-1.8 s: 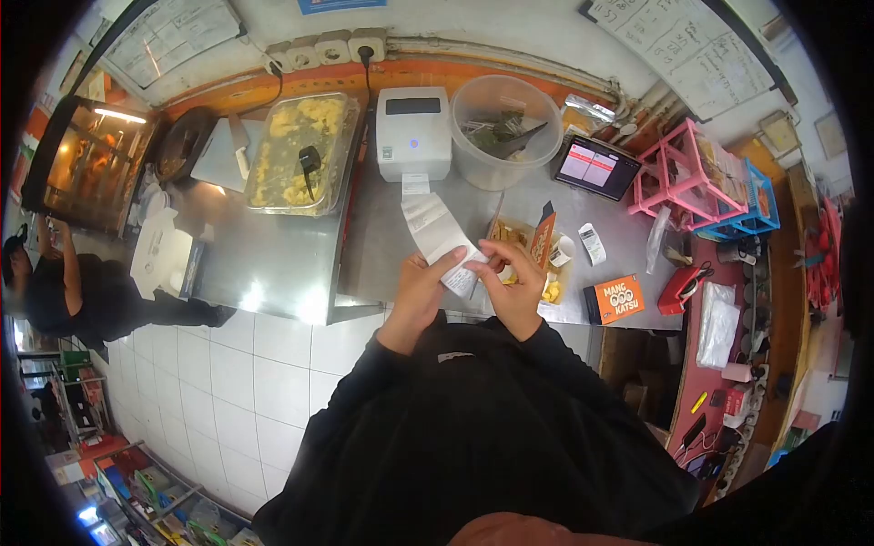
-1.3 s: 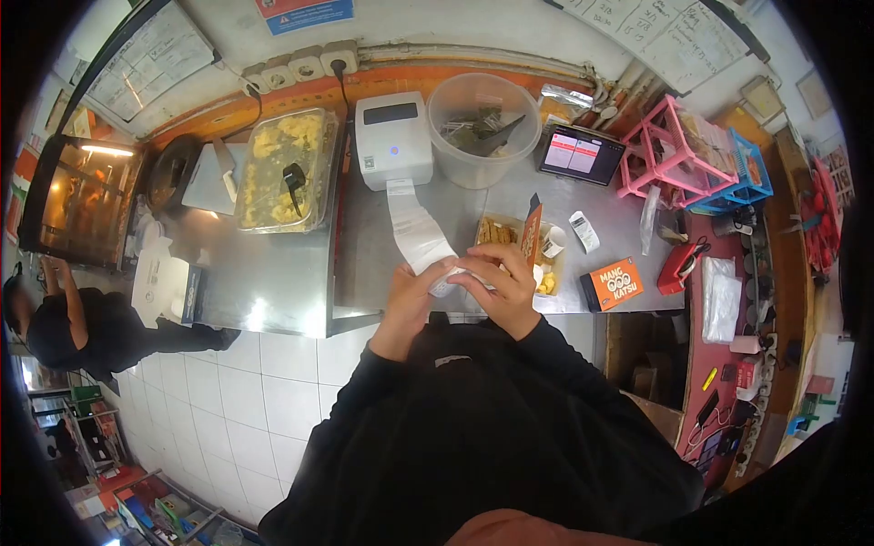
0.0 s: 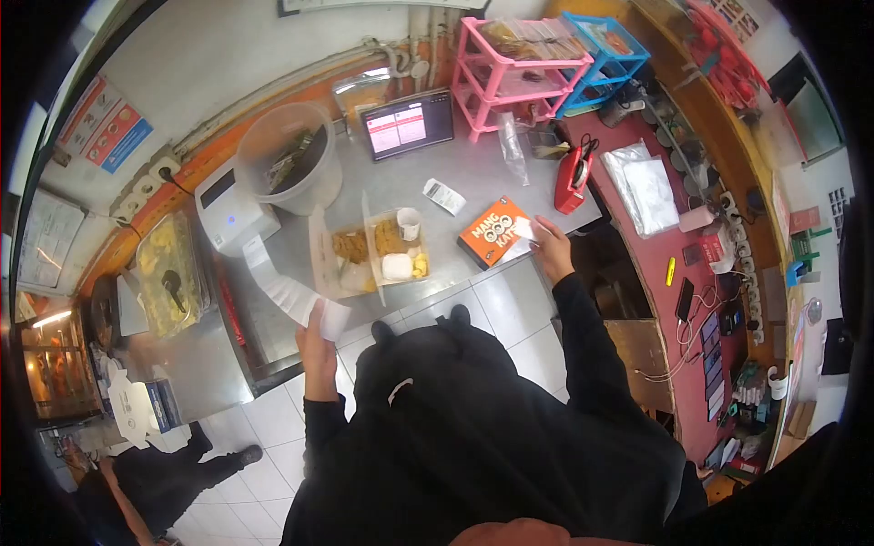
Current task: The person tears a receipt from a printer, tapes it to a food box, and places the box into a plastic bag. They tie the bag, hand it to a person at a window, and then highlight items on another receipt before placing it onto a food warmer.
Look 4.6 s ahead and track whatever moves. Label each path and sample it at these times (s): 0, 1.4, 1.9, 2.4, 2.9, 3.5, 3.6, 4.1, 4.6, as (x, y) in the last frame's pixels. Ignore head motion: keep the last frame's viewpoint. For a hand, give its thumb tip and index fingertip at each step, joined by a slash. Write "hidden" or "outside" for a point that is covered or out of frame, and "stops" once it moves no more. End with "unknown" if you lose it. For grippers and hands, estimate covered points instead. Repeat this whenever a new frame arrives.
white printed sticker label: (522, 235) (509, 252) (507, 247) (501, 234) stops
small receipt slip with black bar: (444, 195) (444, 195) (444, 195) (444, 195) (444, 195) (456, 194) (459, 195) (454, 184) (487, 219)
left hand: (315, 303)/(315, 298) (504, 269)/(517, 236) (509, 261)/(505, 234) (509, 264)/(486, 228) (424, 325)/(416, 319) (390, 315)/(391, 317) (389, 314)/(389, 318) (384, 310)/(385, 315) (497, 249)/(496, 233)
right hand: (534, 223)/(534, 218) (512, 248)/(519, 243) (519, 248)/(528, 244) (482, 200)/(481, 193) (455, 207)/(453, 204) (465, 202)/(459, 196) (467, 200)/(460, 195) (461, 185)/(455, 177) (505, 238)/(500, 225)

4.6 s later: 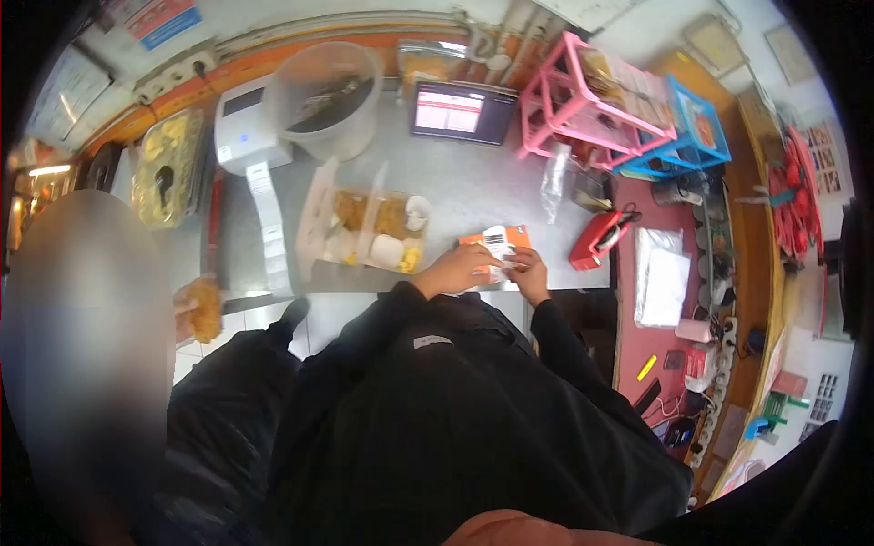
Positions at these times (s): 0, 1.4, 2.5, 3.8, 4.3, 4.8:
small receipt slip with black bar: (497, 244) (504, 242) (524, 208) stops
clear plastic bag: (661, 278) (661, 278) (661, 278) (722, 279) (716, 275) (659, 272)
left hand: (491, 285)/(498, 267) (505, 296)/(514, 269) (485, 295)/(494, 258) (649, 266)/(646, 262) (683, 262)/(686, 256) (631, 279)/(629, 269)
right hand: (506, 270)/(507, 255) (572, 294)/(572, 297) (545, 286)/(545, 290) (735, 278)/(734, 275) (737, 287)/(737, 283) (710, 273)/(714, 274)

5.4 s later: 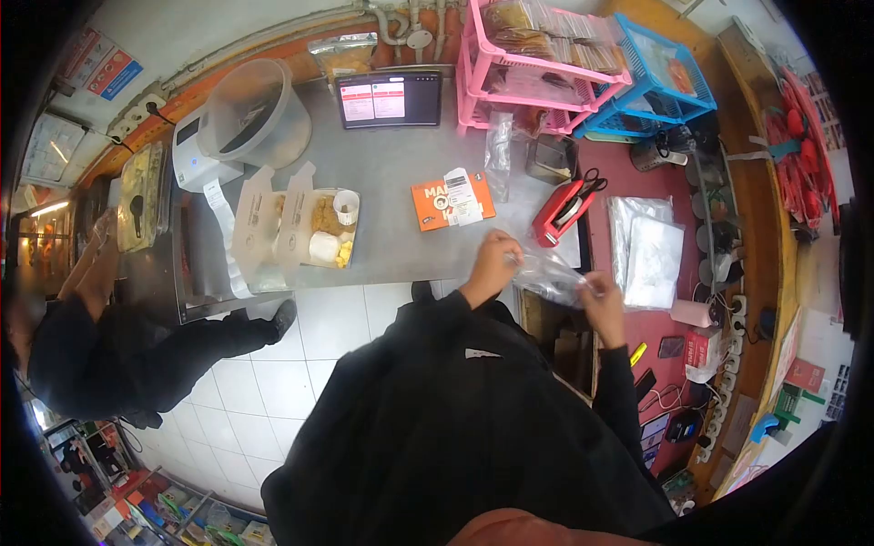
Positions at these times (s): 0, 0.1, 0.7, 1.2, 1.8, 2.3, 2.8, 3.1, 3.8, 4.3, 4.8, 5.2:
orange food box: (452, 201) (452, 201) (452, 201) (452, 201) (452, 201) (452, 201) (452, 201) (452, 201) (452, 201) (452, 201) (429, 140) (404, 235)
clear plastic bag: (548, 277) (541, 287) (482, 241) (542, 205) (651, 240) (682, 235) (658, 284) (661, 277) (605, 262) (505, 258) (447, 239) (413, 244)
left hand: (517, 254)/(518, 250) (527, 269)/(525, 265) (453, 160)/(451, 157) (512, 132)/(533, 123) (591, 208)/(599, 168) (647, 212)/(646, 186) (630, 272)/(634, 241) (633, 269)/(635, 237) (555, 294)/(567, 212) (475, 315)/(468, 236) (431, 296)/(393, 215) (397, 275)/(355, 214)
right hand: (583, 287)/(588, 287) (554, 286)/(556, 286) (502, 319)/(518, 316) (575, 198)/(607, 169) (689, 279)/(682, 254) (704, 282)/(704, 252) (715, 260)/(717, 258) (736, 257)/(739, 258) (731, 225)/(722, 215) (465, 223)/(459, 213) (444, 168)/(429, 104) (409, 274)/(399, 195)

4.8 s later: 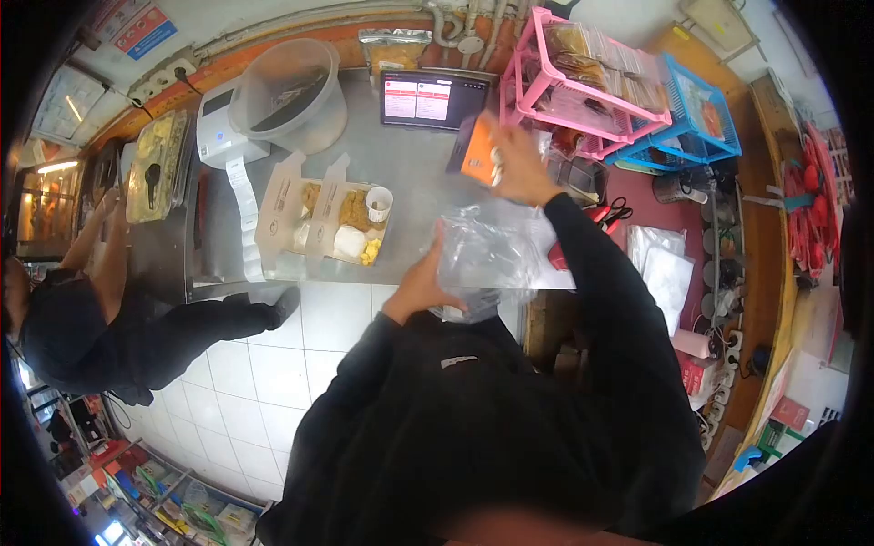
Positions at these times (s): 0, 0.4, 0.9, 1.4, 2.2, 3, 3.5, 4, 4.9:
orange food box: (478, 150) (440, 241) (524, 239) (491, 239) (484, 232) (485, 214) (559, 221) (561, 236) (505, 253)
clear plastic bag: (489, 253) (455, 253) (514, 241) (480, 243) (512, 238) (518, 227) (611, 242) (585, 218) (511, 228)
left hand: (464, 306)/(437, 221) (432, 281)/(394, 215) (456, 274)/(471, 247) (413, 271)/(426, 228) (557, 265)/(570, 194) (497, 284)/(476, 235) (536, 303)/(538, 296) (556, 236)/(560, 220) (503, 244)/(505, 240)
right hand: (492, 182)/(489, 117) (447, 282)/(449, 203) (510, 255)/(493, 226) (477, 256)/(461, 226) (563, 264)/(546, 247) (495, 218)/(492, 202) (605, 223)/(612, 158) (559, 214)/(566, 175) (608, 184)/(612, 181)

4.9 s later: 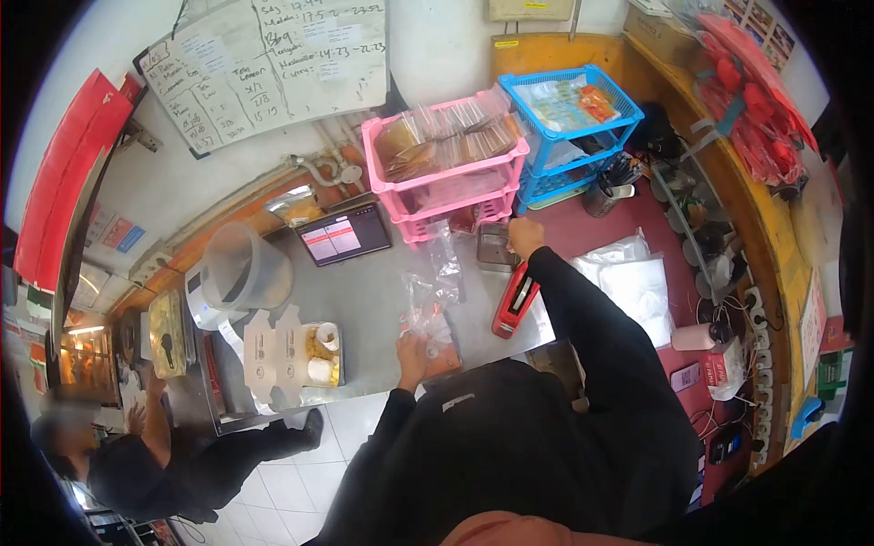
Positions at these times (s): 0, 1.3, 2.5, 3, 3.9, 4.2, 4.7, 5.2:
long white printed label strip: (239, 355) (239, 355) (239, 355) (239, 355) (239, 355) (239, 355) (250, 372) (242, 386)
clear plastic bag: (430, 324) (425, 334) (411, 339) (413, 340) (423, 338) (420, 331) stops
small white label with one text line: hidden hidden hidden hidden hidden hidden (269, 426) (241, 427)
left hand: (426, 340)/(429, 336) (421, 340)/(414, 337) (415, 339)/(413, 332) (415, 341)/(413, 333) (422, 336)/(420, 333) (351, 386)/(347, 377) (263, 414)/(268, 417) (222, 414)/(225, 406)
right hand: (512, 239)/(516, 234) (437, 332)/(436, 328) (426, 338)/(430, 344) (424, 336)/(429, 342) (446, 323)/(445, 321) (447, 288)/(448, 286) (250, 338)/(246, 331) (242, 426)/(241, 420)

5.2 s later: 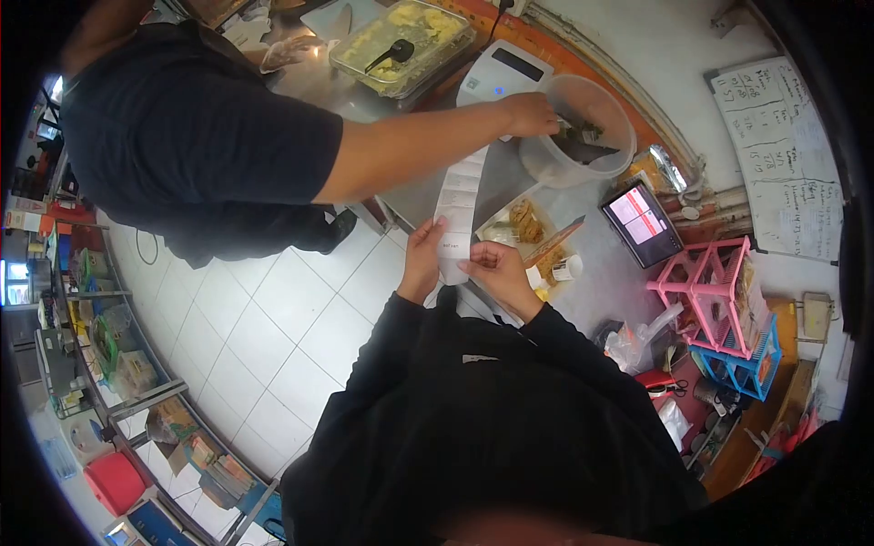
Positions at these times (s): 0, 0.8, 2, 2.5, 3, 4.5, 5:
long white printed label strip: (459, 202) (463, 194) (455, 180) stops
orange food box: (617, 347) (617, 347) (617, 347) (617, 360) stops
clear plastic bag: (624, 344) (624, 344) (624, 344) (621, 352) (613, 365) stops
small white label with one text line: (453, 262) (453, 270) (594, 344) (649, 465) (653, 434) (641, 366) (638, 373)
left hand: (443, 220)/(453, 214) (457, 260)/(457, 247) (577, 361)/(589, 360) (633, 372)/(623, 358) (611, 369)/(617, 362) (614, 377)/(615, 368) (613, 383)/(625, 375)
right hand: (461, 265)/(463, 255) (468, 266)/(464, 256) (600, 358)/(584, 354) (648, 470)/(643, 465) (655, 437)/(647, 434) (645, 368)/(636, 372) (640, 375)/(633, 384)

